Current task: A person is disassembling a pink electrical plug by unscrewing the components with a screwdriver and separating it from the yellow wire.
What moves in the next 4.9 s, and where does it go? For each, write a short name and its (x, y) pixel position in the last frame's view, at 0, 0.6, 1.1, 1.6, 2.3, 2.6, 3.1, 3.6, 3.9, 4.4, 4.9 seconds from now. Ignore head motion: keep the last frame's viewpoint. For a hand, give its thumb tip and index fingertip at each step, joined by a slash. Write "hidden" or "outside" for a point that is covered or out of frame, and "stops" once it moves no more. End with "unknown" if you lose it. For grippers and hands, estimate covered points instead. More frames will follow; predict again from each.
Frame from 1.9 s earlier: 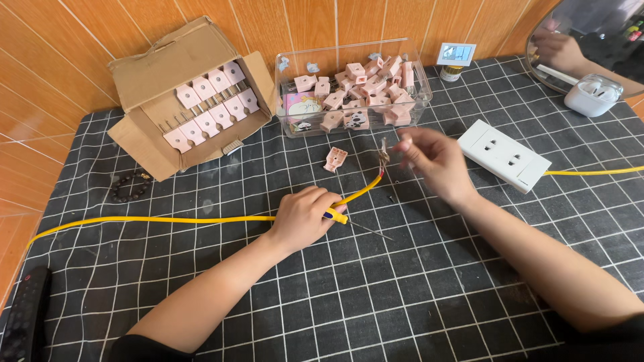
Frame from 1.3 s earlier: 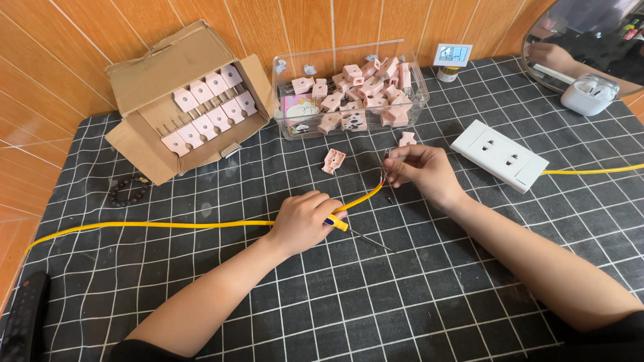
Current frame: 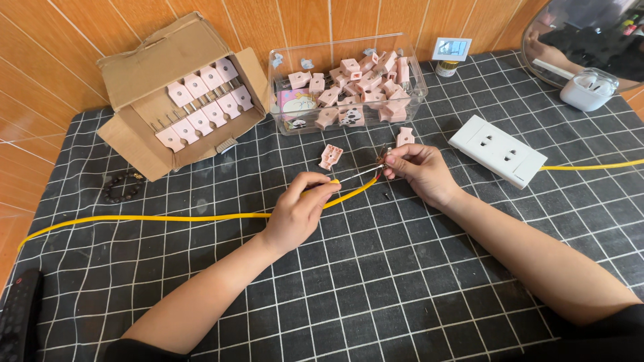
yellow and blue screwdriver: (335, 182) (328, 182) (326, 185) (336, 203) (329, 183) (328, 179) (330, 180) (331, 181) (328, 184) (329, 182) (328, 206)
left hand: (329, 190)/(340, 184) (327, 185)/(331, 174) (338, 194)/(324, 182) (337, 206)/(334, 200) (324, 189)/(332, 177) (321, 185)/(331, 176) (324, 188)/(332, 181) (324, 183)/(334, 177) (328, 187)/(334, 172) (324, 184)/(332, 176) (337, 204)/(333, 199)

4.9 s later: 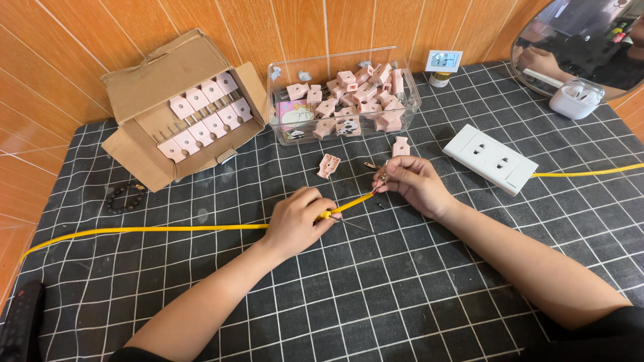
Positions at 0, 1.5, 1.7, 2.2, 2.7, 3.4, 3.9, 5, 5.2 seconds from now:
yellow and blue screwdriver: (327, 215) (325, 226) (323, 224) (323, 226) (325, 240) (330, 240) (329, 220) (330, 204) (330, 204)
yellow wire with stripped end: (199, 228) (168, 209) stops
pink plug base half: (401, 147) (398, 154) (397, 169) (385, 183) (360, 221) (362, 219) (369, 206) (386, 182) (387, 183)
metal plug prong: (383, 176) (345, 208) (344, 206) (345, 206) (352, 217) (350, 215) (353, 201) (376, 175) (376, 174)
left hand: (336, 214)/(332, 208) (335, 209)/(338, 204) (334, 209)/(336, 205) (335, 209)/(339, 203) (340, 217)/(345, 214) (338, 215)/(344, 213) (345, 222)/(336, 197) (328, 206)/(330, 198) (328, 206)/(330, 198)
right hand: (387, 167)/(382, 171) (397, 166)/(391, 146) (409, 163)/(398, 149) (387, 168)/(374, 180) (355, 235)/(342, 221) (347, 230)/(340, 221) (361, 213)/(354, 201) (376, 186)/(373, 170) (376, 186)/(374, 169)

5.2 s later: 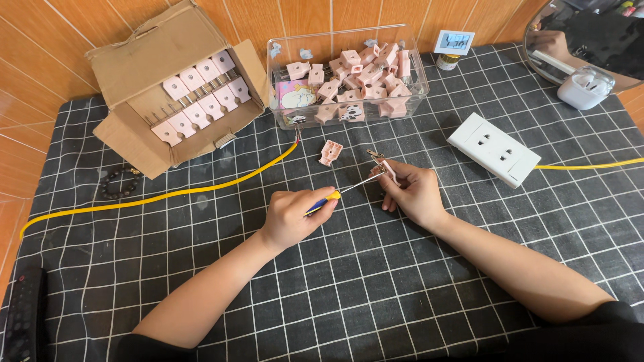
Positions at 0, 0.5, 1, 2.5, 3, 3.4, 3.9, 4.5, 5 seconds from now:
yellow and blue screwdriver: (334, 196) (336, 195) (335, 193) (334, 200) (328, 190) (323, 178) (313, 179) (313, 196) (320, 198)
pink plug base half: (390, 173) (392, 172) (390, 174) (390, 174) (394, 170) (408, 148) (398, 159) (369, 209) (371, 205)
metal plug prong: (372, 153) (372, 153) (372, 153) (372, 153) (372, 153) (372, 153) (368, 158) (342, 198) (338, 191)
metal plug prong: (380, 164) (382, 163) (380, 166) (379, 165) (382, 159) (408, 136) (397, 146) (365, 195) (367, 191)
left hand: (332, 198)/(335, 190) (335, 200)/(338, 188) (336, 198)/(346, 193) (333, 205)/(344, 192) (329, 196)/(347, 184) (319, 180)/(316, 158) (329, 187)/(326, 173) (336, 197)/(340, 189) (335, 201)/(338, 190)
right hand: (380, 176)/(378, 158) (381, 174)/(380, 156) (381, 178)/(380, 160) (383, 180)/(382, 161) (387, 175)/(385, 157) (407, 136)/(394, 143) (397, 146)/(382, 153) (361, 202)/(349, 207) (361, 201)/(352, 207)

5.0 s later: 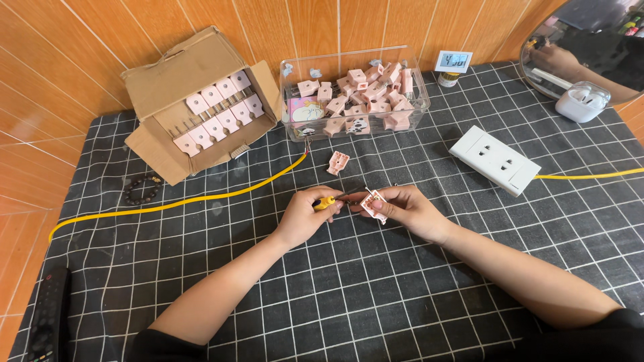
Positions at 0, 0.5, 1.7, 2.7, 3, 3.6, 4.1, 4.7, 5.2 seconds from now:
yellow and blue screwdriver: (327, 202) (331, 210) (339, 232) (339, 190) stops
pink plug base half: (374, 206) (372, 205) (369, 216) (394, 170) (392, 173) stops
metal plug prong: (344, 197) (353, 206) (360, 211) (388, 162) (386, 165) stops
metal plug prong: (370, 193) (367, 192) (363, 204) (396, 162) (392, 163) (391, 166) stops
left hand: (341, 205)/(344, 195) (344, 204)/(349, 200) (349, 210)/(359, 202) (338, 197)/(340, 186) (338, 197)/(343, 189) (344, 199)/(350, 190) (339, 200)/(342, 196) (344, 204)/(347, 193) (338, 200)/(349, 194)
right hand: (365, 202)/(357, 208) (365, 200)/(360, 211) (361, 221)/(357, 221) (387, 174)/(390, 169) (386, 177)/(389, 171) (384, 178)/(388, 174) stops

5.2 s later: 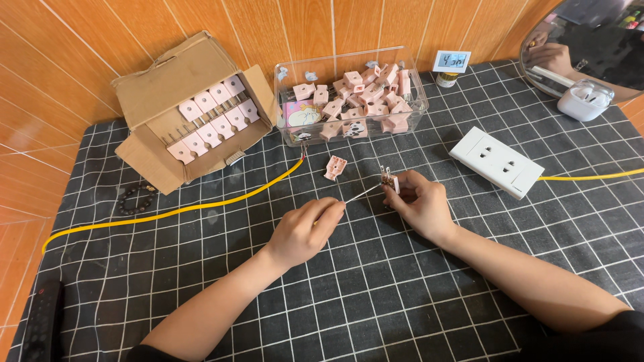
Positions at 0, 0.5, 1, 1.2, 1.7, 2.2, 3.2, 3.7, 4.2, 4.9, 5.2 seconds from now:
yellow and blue screwdriver: (339, 205) (308, 190) (302, 200) (303, 180) (306, 186) stops
pink plug base half: (393, 184) (396, 179) (396, 177) (399, 174) (397, 176) (394, 178) (392, 181) (391, 182) (388, 186) (385, 190) (381, 196)
pink plug cover half: (335, 167) (335, 167) (348, 186) (348, 186) (348, 186) (346, 197) (330, 197) (354, 211) (341, 203) (331, 203) (331, 201)
metal plug prong: (383, 176) (388, 171) (389, 169) (392, 166) (390, 168) (388, 171) (386, 174) (384, 175) (382, 178) (379, 182) (374, 186)
metal plug prong: (389, 176) (395, 171) (397, 168) (401, 165) (400, 167) (397, 170) (395, 173) (393, 173) (391, 176) (387, 180) (383, 184)
left hand: (336, 210)/(348, 205) (318, 191)/(323, 185) (319, 203)/(324, 200) (303, 184)/(313, 179) (301, 197)/(312, 189) (343, 216)/(343, 201) (325, 206)/(337, 203) (349, 229)/(356, 217) (342, 212)/(340, 200) (329, 204)/(327, 186) (335, 210)/(327, 187)
right hand: (383, 189)/(389, 185) (388, 183)/(391, 180) (389, 180)/(392, 177) (394, 175)/(392, 173) (393, 176)/(391, 175) (391, 179)/(389, 177) (388, 183)/(386, 182) (387, 182)/(383, 183) (383, 187)/(380, 187) (381, 190)/(378, 190) (377, 193)/(371, 194)

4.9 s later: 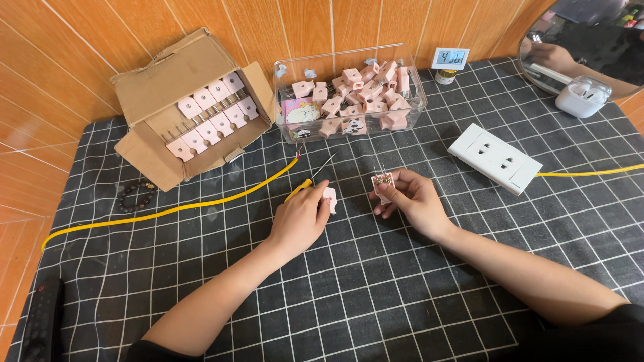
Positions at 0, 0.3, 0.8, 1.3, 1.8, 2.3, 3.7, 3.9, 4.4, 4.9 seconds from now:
pink plug base half: (383, 186) (379, 192) (378, 192) (376, 197) (380, 197) (371, 201) (363, 212) (357, 220) (350, 211) (351, 211)
pink plug cover half: (329, 199) (330, 197) (341, 215) (346, 218) (347, 221) (355, 209) (359, 211) (356, 217) (348, 208) (350, 208)
metal plug prong: (377, 178) (372, 182) (371, 181) (367, 187) (370, 187) (364, 187) hidden hidden hidden hidden
metal plug prong: (385, 176) (381, 180) (380, 179) (376, 184) (379, 184) (372, 185) hidden hidden hidden hidden
left hand: (327, 200)/(326, 183) (333, 206)/(326, 183) (349, 237)/(345, 197) (352, 236)/(345, 200) (345, 239)/(348, 209) (359, 226)/(356, 200) (365, 230)/(358, 204) (353, 218)/(347, 209) (344, 201)/(341, 207) (346, 202)/(344, 207)
right hand: (379, 186)/(377, 186) (375, 189)/(370, 191) (376, 188)/(370, 192) (374, 190)/(365, 195) (374, 189)/(369, 197) (371, 193)/(363, 196) (358, 220)/(352, 203) (357, 229)/(349, 211) (392, 191)/(383, 188) (387, 204)/(382, 202)

